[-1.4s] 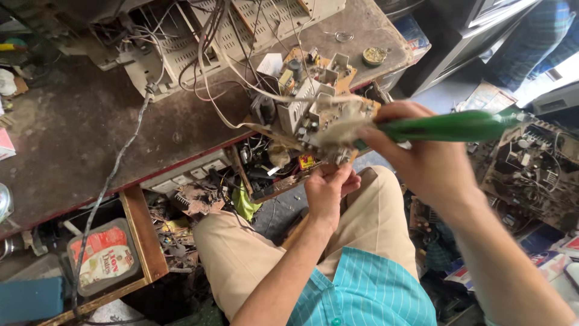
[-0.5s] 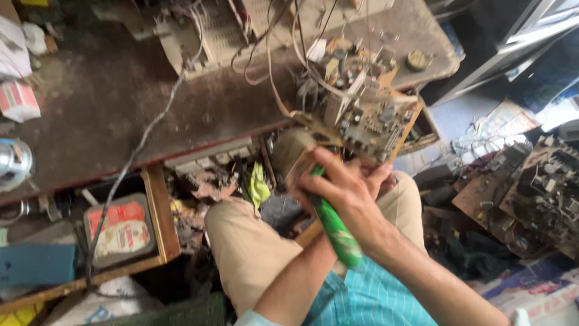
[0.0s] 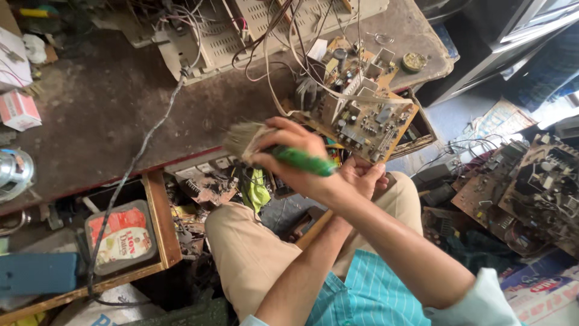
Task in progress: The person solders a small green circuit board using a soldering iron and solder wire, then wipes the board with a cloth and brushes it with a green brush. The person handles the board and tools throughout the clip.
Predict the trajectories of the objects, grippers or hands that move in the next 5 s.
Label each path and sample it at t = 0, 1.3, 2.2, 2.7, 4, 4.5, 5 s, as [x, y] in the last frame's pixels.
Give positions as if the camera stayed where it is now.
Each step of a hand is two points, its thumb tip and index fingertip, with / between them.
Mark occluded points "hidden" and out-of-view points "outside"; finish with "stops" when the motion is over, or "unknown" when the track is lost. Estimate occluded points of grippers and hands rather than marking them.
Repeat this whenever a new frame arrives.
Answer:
green-handled paintbrush: [276, 152] [407, 100] [529, 166] [496, 124] [503, 104] [394, 60] [391, 68]
large yellow-brown circuit board with heat sinks: [357, 101] [352, 105] [354, 108] [330, 127] [302, 140] [303, 137] [301, 136]
left hand: [385, 157]/[382, 161] [373, 172]/[365, 175] [353, 174]/[352, 169] [312, 197]/[309, 194] [255, 202]/[257, 198] [249, 174]/[254, 175] [259, 170]/[251, 167]
right hand: [247, 154]/[253, 133] [382, 110]/[397, 107] [496, 158]/[506, 156] [473, 120]/[474, 113] [496, 116]/[512, 102] [376, 78]/[380, 70] [384, 82]/[388, 71]

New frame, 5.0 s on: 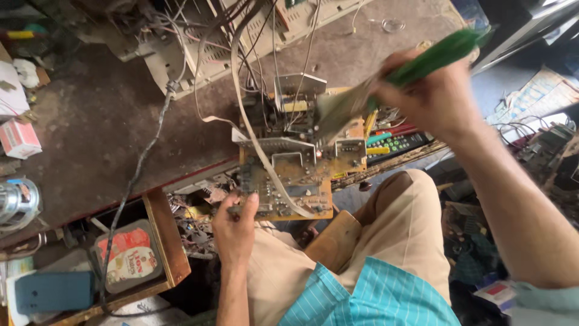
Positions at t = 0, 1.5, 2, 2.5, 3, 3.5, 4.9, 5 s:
green-handled paintbrush: [394, 77] [423, 66] [418, 88] [540, 117] [521, 139] [536, 151] [400, 125] [406, 114]
large yellow-brown circuit board with heat sinks: [297, 152] [297, 151] [294, 151] [296, 149] [296, 148] [331, 151] [323, 97] [323, 96]
left hand: [252, 195]/[245, 189] [258, 200]/[251, 187] [263, 201]/[249, 185] [262, 204]/[247, 183] [224, 155]/[230, 149] [269, 140]/[279, 153] [305, 119]/[319, 125] [306, 119]/[322, 127]
right hand: [385, 93]/[390, 81] [378, 76]/[392, 63] [412, 92]/[421, 78] [509, 119]/[535, 114] [509, 175]/[533, 168] [530, 200]/[554, 191] [371, 134]/[378, 115] [377, 115]/[394, 96]

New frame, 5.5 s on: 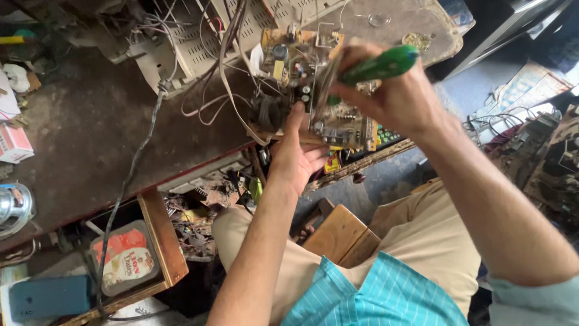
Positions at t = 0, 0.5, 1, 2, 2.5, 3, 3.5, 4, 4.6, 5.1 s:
green-handled paintbrush: [357, 75] [429, 57] [397, 72] [482, 108] [454, 207] [471, 211] [450, 251] [453, 223] [482, 195] [525, 172]
large yellow-brown circuit board with heat sinks: [309, 92] [315, 91] [316, 91] [315, 92] [315, 95] [327, 92] [347, 109] [351, 109] [345, 107] [334, 119]
left hand: [295, 111]/[307, 123] [298, 111]/[312, 122] [299, 109]/[312, 118] [299, 111]/[315, 120] [238, 148]/[227, 135] [263, 141]/[262, 128] [310, 164]/[305, 155] [338, 171]/[331, 163] [348, 171]/[338, 169] [312, 176]/[306, 170]
right hand: [347, 92]/[353, 80] [391, 64]/[413, 40] [380, 83]/[391, 65] [459, 108]/[476, 90] [455, 211]/[461, 197] [467, 224]/[477, 212] [421, 253]/[417, 234] [385, 212]/[395, 191] [478, 196]/[497, 180] [498, 173]/[517, 169]

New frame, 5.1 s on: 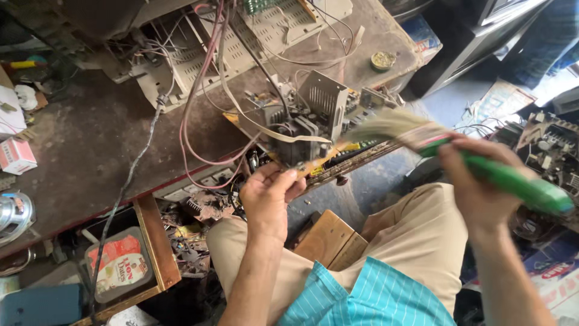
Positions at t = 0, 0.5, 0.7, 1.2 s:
green-handled paintbrush: [457, 154] [441, 183] [460, 132] [401, 144]
large yellow-brown circuit board with heat sinks: [309, 122] [304, 123] [299, 116] [299, 123]
left hand: [292, 173]/[288, 168] [286, 174]/[281, 167] [286, 169]/[281, 161] [277, 169]/[266, 143]
right hand: [438, 156]/[451, 152] [435, 163]/[444, 159] [454, 137]/[461, 131] [386, 111]/[383, 123]

